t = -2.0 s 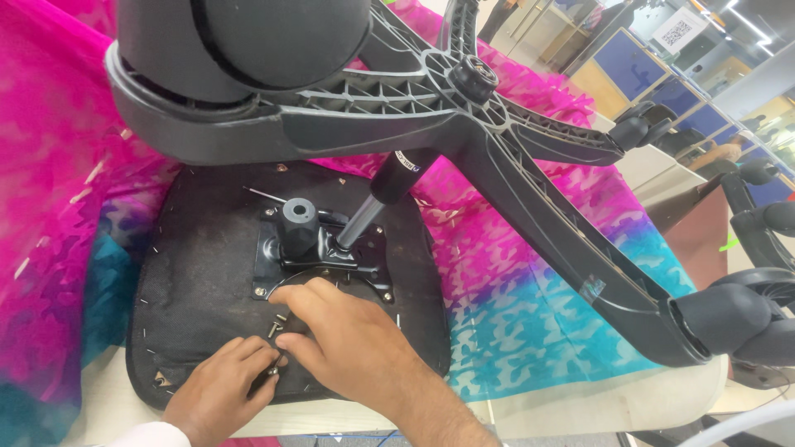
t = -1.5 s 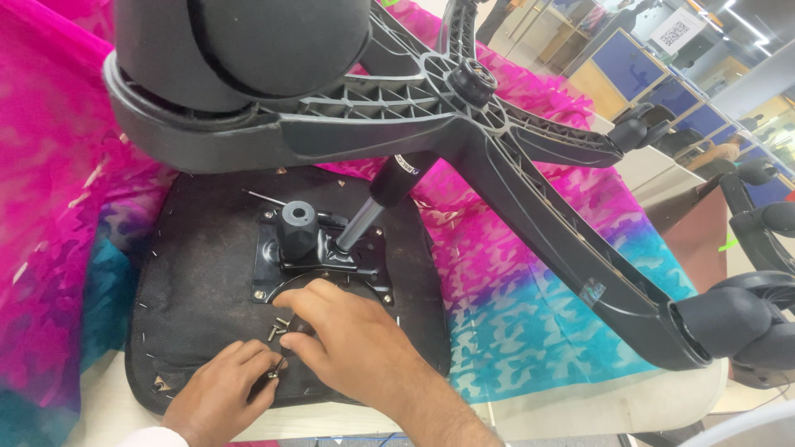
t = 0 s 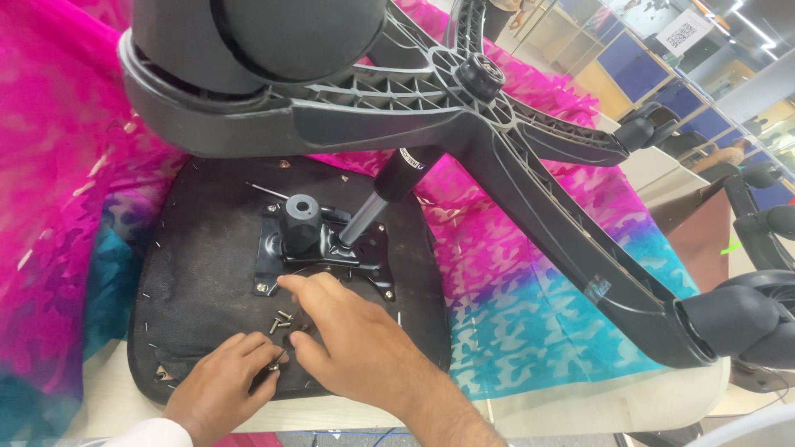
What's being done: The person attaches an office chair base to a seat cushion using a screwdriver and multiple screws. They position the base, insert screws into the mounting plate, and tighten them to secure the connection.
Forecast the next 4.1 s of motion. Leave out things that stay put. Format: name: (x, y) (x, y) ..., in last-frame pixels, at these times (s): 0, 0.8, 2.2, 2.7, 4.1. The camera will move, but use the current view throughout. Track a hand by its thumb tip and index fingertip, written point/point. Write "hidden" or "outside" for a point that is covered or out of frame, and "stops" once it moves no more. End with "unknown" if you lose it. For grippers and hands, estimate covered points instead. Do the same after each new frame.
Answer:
right hand: (299, 335)/(285, 280) (294, 336)/(290, 291) (303, 339)/(291, 295) (302, 337)/(294, 290) (295, 341)/(295, 283)

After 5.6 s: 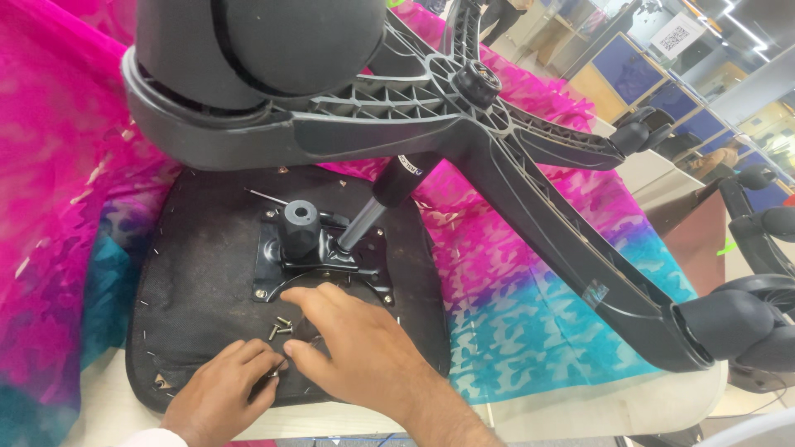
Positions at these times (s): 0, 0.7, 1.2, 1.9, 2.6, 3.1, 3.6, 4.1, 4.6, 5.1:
right hand: (296, 346)/(287, 295) (295, 346)/(289, 298) (297, 347)/(286, 286) (295, 346)/(286, 300) (297, 342)/(282, 298) (298, 342)/(281, 300) (294, 346)/(285, 316) (293, 345)/(283, 317) (299, 341)/(290, 308) (296, 344)/(289, 300)

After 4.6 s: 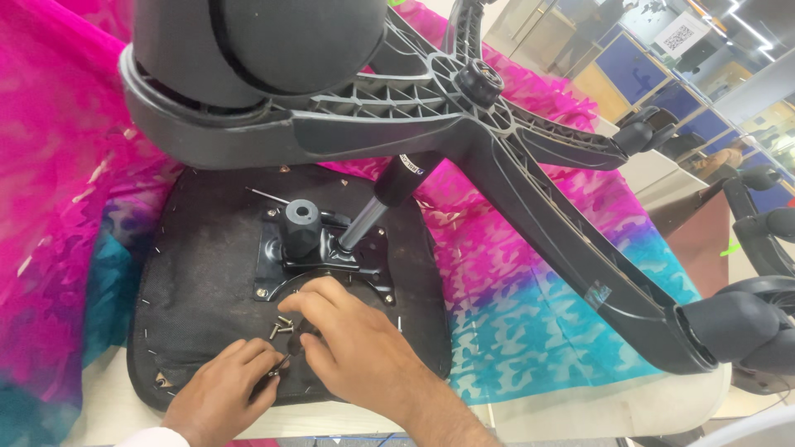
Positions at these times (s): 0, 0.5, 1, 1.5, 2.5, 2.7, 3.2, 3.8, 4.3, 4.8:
right hand: (301, 341)/(291, 308) (298, 344)/(290, 299) (300, 349)/(288, 302) (290, 353)/(291, 302) (297, 336)/(287, 297) (294, 337)/(290, 303) (292, 345)/(284, 295) (289, 341)/(287, 312) (285, 350)/(275, 309) (292, 346)/(273, 304)

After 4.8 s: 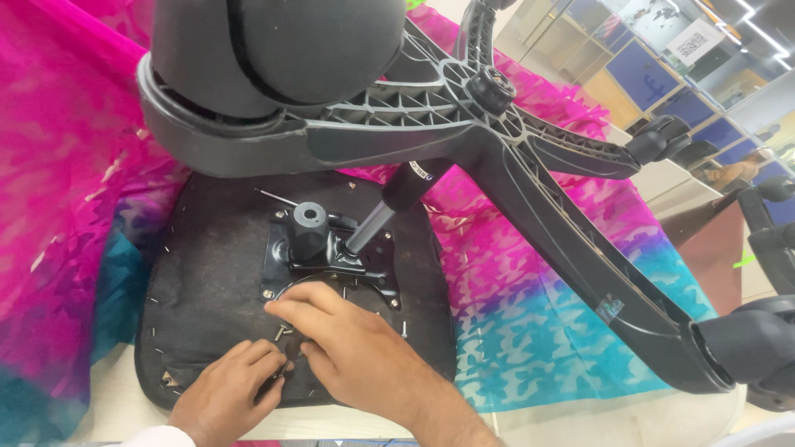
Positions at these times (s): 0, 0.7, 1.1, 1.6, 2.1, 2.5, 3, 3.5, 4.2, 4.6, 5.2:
right hand: (300, 350)/(281, 307) (295, 346)/(288, 303) (295, 355)/(282, 314) (299, 351)/(292, 311) (298, 353)/(286, 313) (304, 351)/(287, 311) (303, 348)/(294, 307) (301, 355)/(296, 316) (308, 352)/(299, 309) (296, 353)/(292, 312) (291, 361)/(286, 314)

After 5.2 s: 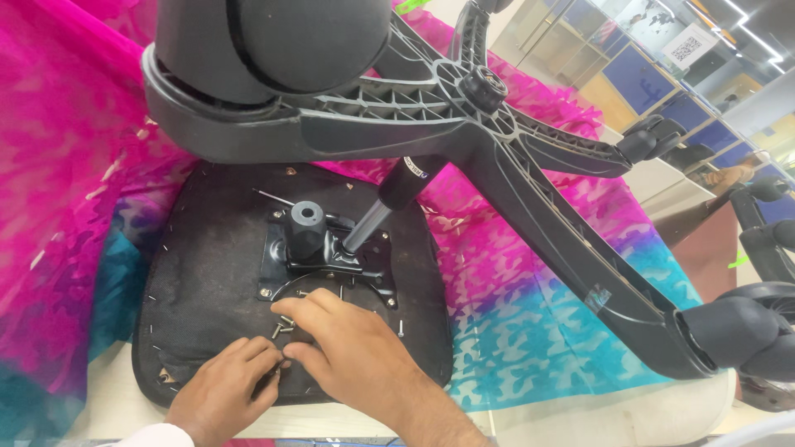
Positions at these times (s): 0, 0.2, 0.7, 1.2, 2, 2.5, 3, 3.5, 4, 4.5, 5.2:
black-handled screwdriver: (298, 341) (295, 343) (293, 345) (293, 344) (296, 339) (294, 339) (287, 339) (280, 340) (295, 330) (304, 340) (295, 354)
right hand: (286, 353)/(282, 307) (293, 352)/(288, 306) (298, 344)/(297, 307) (297, 341)/(287, 298) (295, 344)/(288, 295) (289, 344)/(284, 306) (284, 354)/(277, 326) (275, 351)/(276, 331) (286, 335)/(304, 313) (302, 354)/(309, 330) (308, 357)/(302, 346)

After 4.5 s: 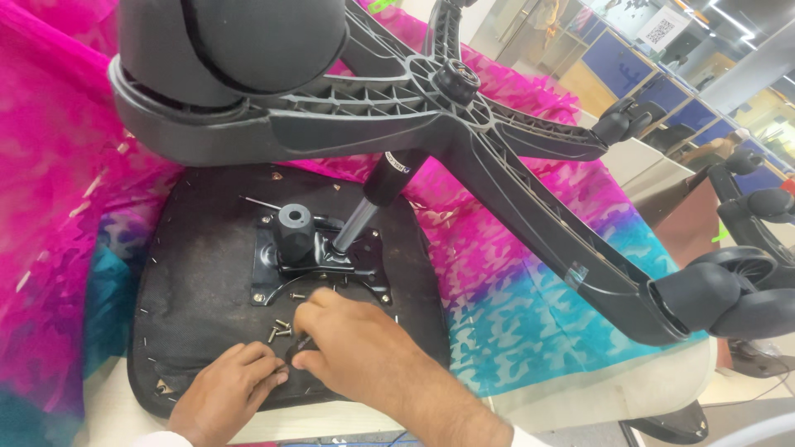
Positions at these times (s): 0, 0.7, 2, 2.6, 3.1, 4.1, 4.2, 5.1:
black-handled screwdriver: (298, 346) (291, 361) (416, 334) (450, 354) (476, 352) (453, 353) (452, 353) (442, 335)
silver screw: (272, 335) (272, 335) (272, 335) (292, 327) (299, 337) (337, 370) (330, 373) (196, 377)
left hand: (285, 379)/(283, 366) (285, 379)/(282, 368) (274, 368)/(284, 352) (284, 328)/(280, 314) (281, 333)/(282, 311) (333, 362)/(333, 354) (327, 364)/(327, 358) (189, 367)/(180, 354)
right hand: (297, 359)/(303, 336) (303, 363)/(297, 353) (418, 337)/(426, 317) (475, 361)/(473, 351) (504, 362)/(498, 353) (488, 363)/(475, 357) (485, 362)/(472, 357) (480, 353)/(469, 341)

